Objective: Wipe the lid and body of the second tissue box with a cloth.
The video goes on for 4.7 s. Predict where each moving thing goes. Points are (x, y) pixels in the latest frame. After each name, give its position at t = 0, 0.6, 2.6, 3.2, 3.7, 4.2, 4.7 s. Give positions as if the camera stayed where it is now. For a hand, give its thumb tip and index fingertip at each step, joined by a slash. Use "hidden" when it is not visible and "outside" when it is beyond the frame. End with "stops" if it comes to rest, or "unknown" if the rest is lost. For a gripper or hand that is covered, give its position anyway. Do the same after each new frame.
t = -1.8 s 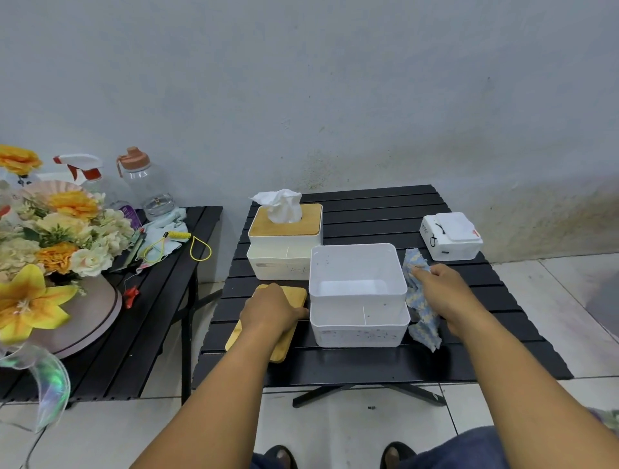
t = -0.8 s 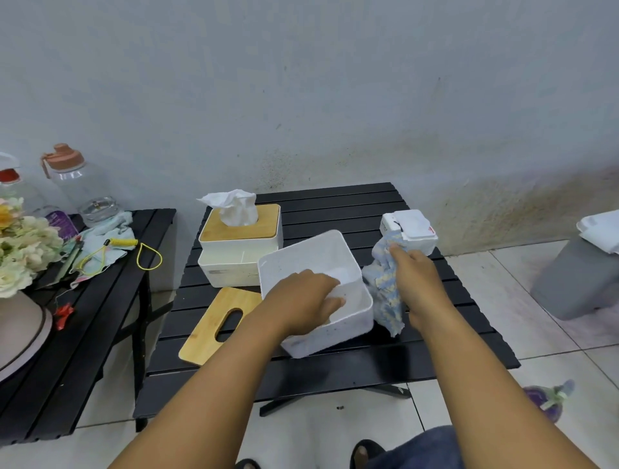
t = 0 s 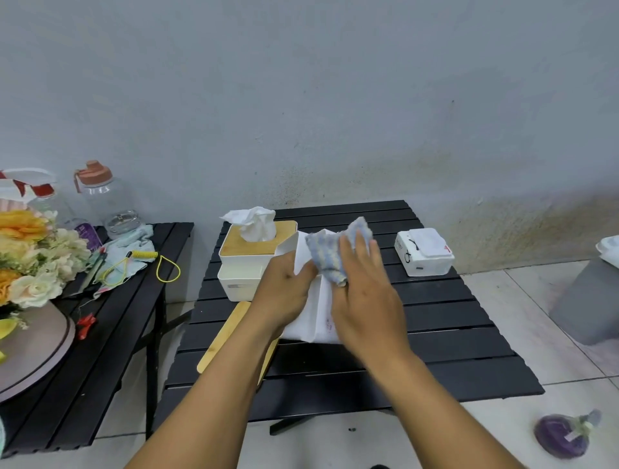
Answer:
white plastic tissue box body: (317, 288) (318, 277) (301, 267) (293, 256) (298, 268) (309, 267) (315, 253)
blue and yellow striped cloth: (340, 253) (323, 268) (298, 231) (293, 271) (308, 236) (323, 247) (319, 264)
left hand: (315, 265)/(326, 270) (302, 258)/(312, 263) (288, 248)/(297, 248) (273, 227)/(282, 239) (284, 240)/(292, 248) (294, 234)/(313, 238) (301, 227)/(334, 229)
right hand: (340, 272)/(340, 231) (325, 300)/(328, 256) (301, 256)/(303, 210) (294, 304)/(287, 255) (313, 252)/(310, 208) (332, 266)/(332, 221) (305, 304)/(309, 244)

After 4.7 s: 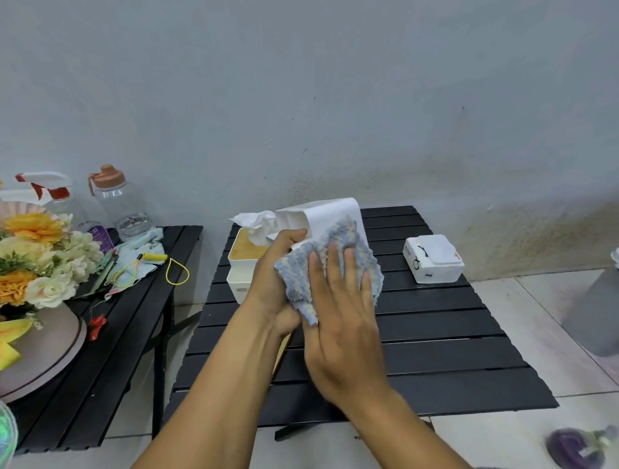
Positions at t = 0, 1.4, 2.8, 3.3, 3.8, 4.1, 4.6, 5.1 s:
white plastic tissue box body: (324, 259) (321, 260) (322, 259) (319, 267) (326, 255) (331, 251) (335, 268) (329, 285)
blue and yellow striped cloth: (329, 271) (311, 287) (327, 275) (317, 289) (339, 268) (350, 255) (343, 263) (361, 245)
left hand: (311, 234)/(343, 236) (296, 229)/(321, 234) (301, 227)/(340, 237) (297, 233)/(339, 252) (300, 226)/(336, 235) (305, 223)/(342, 231) (314, 222)/(347, 229) (294, 210)/(346, 228)
right hand: (314, 311)/(319, 251) (290, 327)/(296, 271) (300, 325)/(318, 257) (300, 327)/(308, 268) (308, 299)/(331, 248) (320, 279)/(344, 233) (314, 290)/(326, 239) (339, 261)/(356, 221)

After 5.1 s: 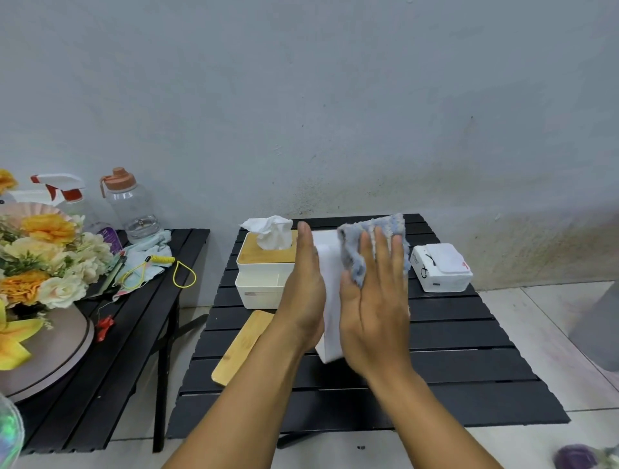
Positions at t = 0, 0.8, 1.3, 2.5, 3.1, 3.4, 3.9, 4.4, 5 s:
white plastic tissue box body: (340, 292) (342, 304) (341, 300) (345, 295) (337, 300) (326, 304) (342, 291) (335, 273) (331, 280)
blue and yellow striped cloth: (373, 253) (348, 263) (341, 263) (346, 279) (343, 266) (362, 253) (352, 253) (359, 258) (373, 268)
left hand: (308, 217)/(358, 236) (307, 238)/(369, 251) (261, 235)/(368, 232) (259, 242)/(363, 236) (278, 236)/(360, 251) (317, 257)/(346, 282) (313, 227)/(359, 235) (300, 234)/(348, 236) (306, 235)/(351, 233)
right hand: (351, 269)/(369, 229) (331, 283)/(330, 241) (330, 292)/(330, 248) (317, 300)/(316, 256) (323, 295)/(320, 248) (357, 266)/(368, 230) (338, 271)/(346, 230) (345, 275)/(356, 231) (383, 268)/(378, 244)

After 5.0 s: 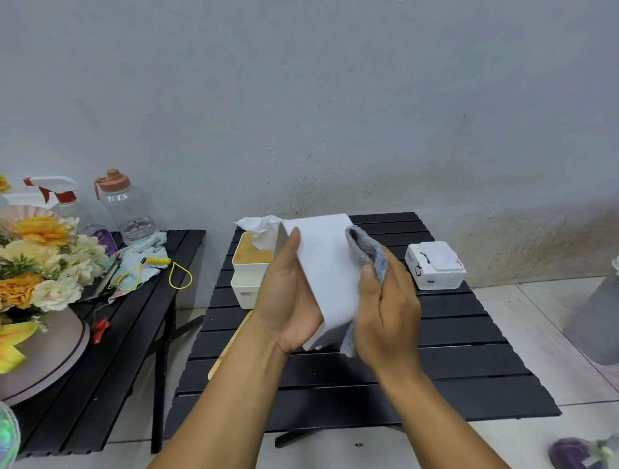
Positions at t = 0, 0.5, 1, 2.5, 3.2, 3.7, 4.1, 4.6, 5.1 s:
white plastic tissue box body: (324, 278) (330, 272) (324, 274) (322, 273) (319, 267) (314, 259) (309, 266) (313, 257) (318, 254)
blue and yellow striped cloth: (366, 266) (364, 272) (336, 270) (309, 293) (351, 269) (326, 310) (346, 269) (351, 268) (322, 291)
left hand: (299, 234)/(344, 232) (328, 243)/(355, 252) (307, 238)/(342, 247) (282, 250)/(320, 248) (273, 240)/(298, 227) (269, 240)/(286, 231) (301, 242)/(325, 240) (303, 240)/(343, 250) (290, 222)/(327, 229)
right hand: (375, 266)/(370, 242) (342, 284)/(355, 243) (314, 299)/(331, 249) (292, 325)/(305, 272) (324, 292)/(351, 252) (300, 334)/(323, 290) (319, 285)/(335, 237) (325, 267)/(334, 234) (296, 323)/(303, 271)

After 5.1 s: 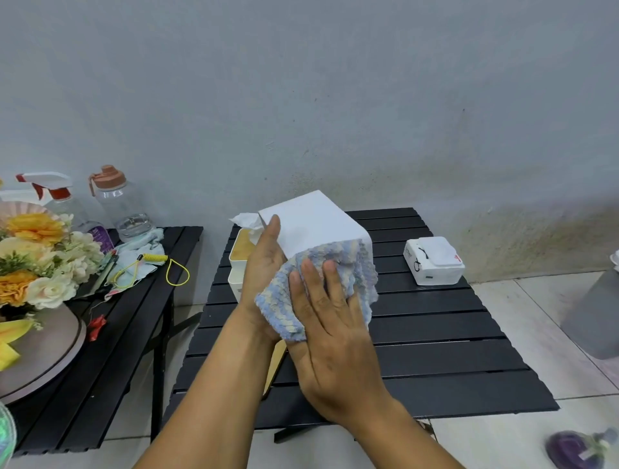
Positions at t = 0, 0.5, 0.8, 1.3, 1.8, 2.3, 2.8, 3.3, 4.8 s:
white plastic tissue box body: (315, 250) (338, 269) (317, 248) (326, 264) (333, 273) (333, 286) (330, 295) (317, 295) (332, 270)
blue and yellow striped cloth: (319, 286) (348, 285) (341, 271) (346, 279) (348, 274) (335, 280) (329, 295) (330, 268) (327, 285)
left hand: (287, 217)/(324, 224) (321, 231)/(350, 237) (304, 230)/(325, 222) (291, 227)/(316, 226) (309, 225)/(348, 242) (295, 233)/(322, 241) (294, 241)/(318, 250) (285, 231)/(323, 245) (289, 238)/(330, 249)
right hand: (292, 319)/(299, 266) (317, 299)/(327, 248) (328, 294)/(341, 247) (370, 276)/(381, 238) (347, 283)/(367, 240) (326, 270)/(341, 225) (323, 278)/(331, 235) (312, 286)/(310, 245) (295, 333)/(294, 267)

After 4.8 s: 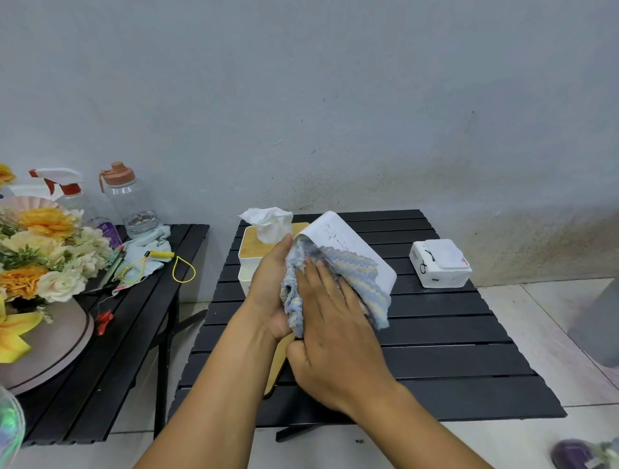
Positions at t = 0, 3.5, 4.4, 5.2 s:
white plastic tissue box body: (339, 271) hidden (326, 281) (355, 262)
blue and yellow striped cloth: (334, 285) hidden (347, 255) (371, 341)

